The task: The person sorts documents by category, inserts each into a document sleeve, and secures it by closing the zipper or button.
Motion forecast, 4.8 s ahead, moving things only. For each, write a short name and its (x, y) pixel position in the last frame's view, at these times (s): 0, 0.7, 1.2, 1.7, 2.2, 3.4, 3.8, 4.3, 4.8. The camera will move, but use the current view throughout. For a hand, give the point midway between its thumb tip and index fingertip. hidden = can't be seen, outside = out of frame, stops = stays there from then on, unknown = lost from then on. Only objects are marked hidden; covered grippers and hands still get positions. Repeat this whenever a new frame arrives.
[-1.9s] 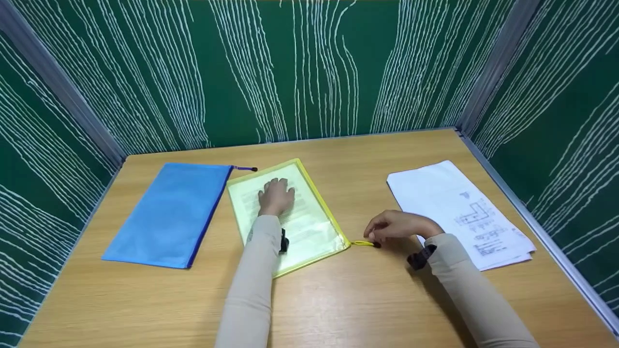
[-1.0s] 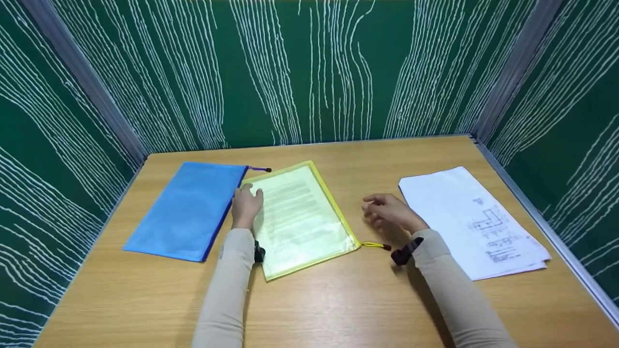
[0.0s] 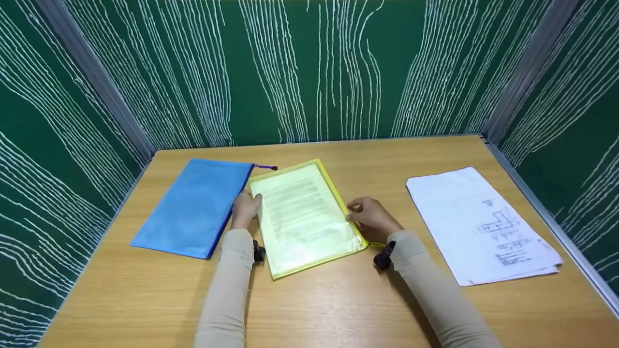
yellow zipper document sleeve: (306, 217) (306, 214) (302, 209) (315, 208) (329, 208) (359, 208) stops
left hand: (272, 196) (268, 203) (274, 203) (285, 196) (298, 195) (326, 195) (329, 198) (330, 200) (326, 205)
right hand: (359, 209) (355, 210) (356, 209) (366, 209) (381, 209) (413, 208) stops

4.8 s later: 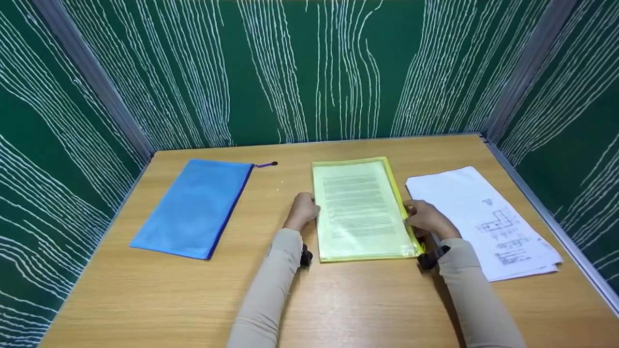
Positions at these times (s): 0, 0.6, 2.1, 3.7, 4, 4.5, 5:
blue zipper document sleeve: (196, 208) (196, 208) (197, 208) (197, 208) (197, 207) (203, 208) (209, 210)
white papers with technical drawing: (481, 221) (481, 221) (479, 222) hidden (461, 217) (456, 214) (437, 218)
left hand: (325, 205) (320, 196) (248, 199) (245, 202) (246, 202) (254, 202) (261, 202)
right hand: (415, 211) (420, 202) (510, 204) unknown

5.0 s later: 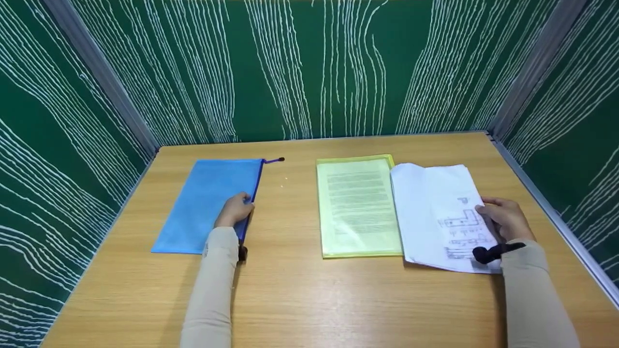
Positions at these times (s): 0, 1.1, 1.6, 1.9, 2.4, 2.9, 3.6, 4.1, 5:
blue zipper document sleeve: (214, 205) (238, 210) (245, 210) (250, 211) (255, 212) (260, 212) (262, 212) (268, 212) (272, 211)
white papers with technical drawing: (442, 217) (426, 220) (423, 221) (419, 217) (411, 221) (400, 216) (384, 210) (376, 209) (361, 207)
left hand: (265, 198) (287, 200) (294, 201) (298, 202) (302, 201) (306, 201) (307, 199) (314, 199) (316, 199)
right hand: (493, 202) (475, 201) (469, 202) (464, 201) (454, 202) (445, 198) (430, 195) (423, 195) (406, 192)

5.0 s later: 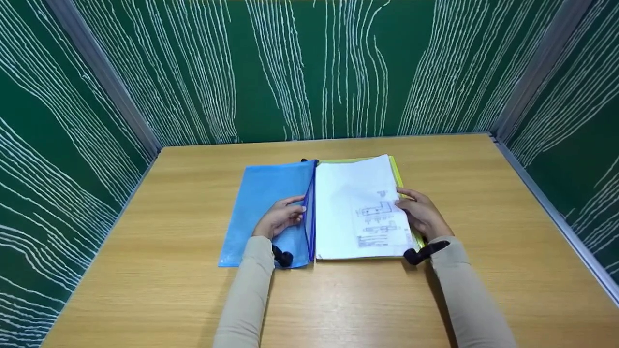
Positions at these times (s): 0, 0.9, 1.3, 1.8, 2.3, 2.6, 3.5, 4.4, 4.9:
white papers with technical drawing: (363, 209) (354, 202) (355, 204) (353, 207) (347, 208) (345, 208) (340, 211) (336, 211) (333, 211)
right hand: (407, 194) (403, 190) (404, 189) (401, 190) (394, 193) (391, 195) (378, 199) (371, 200) (366, 201)

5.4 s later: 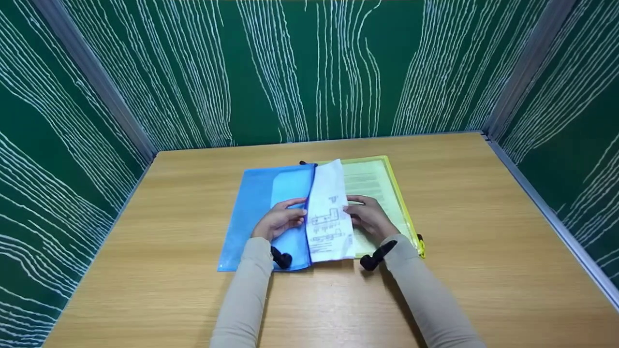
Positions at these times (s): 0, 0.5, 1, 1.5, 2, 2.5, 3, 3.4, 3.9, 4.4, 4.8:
right hand: (356, 202) (354, 203) (353, 203) (353, 204) (348, 206) (347, 208) (345, 210) (341, 211) (337, 211) (334, 211) (332, 211)

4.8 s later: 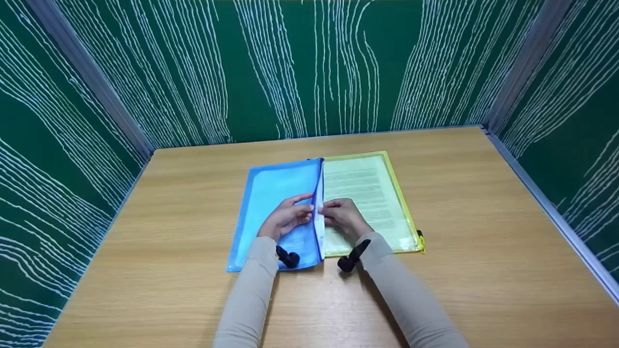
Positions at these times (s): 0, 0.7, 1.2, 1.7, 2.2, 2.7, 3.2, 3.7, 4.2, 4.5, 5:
left hand: (326, 199) (326, 198) (325, 199) (328, 204) (334, 206) (324, 191) (319, 175) (322, 175) (321, 185) (321, 189) unknown
right hand: (331, 208) (328, 209) (326, 210) (332, 207) (336, 206) (345, 198) (353, 184) (354, 180) (353, 180) (353, 181) (347, 177)

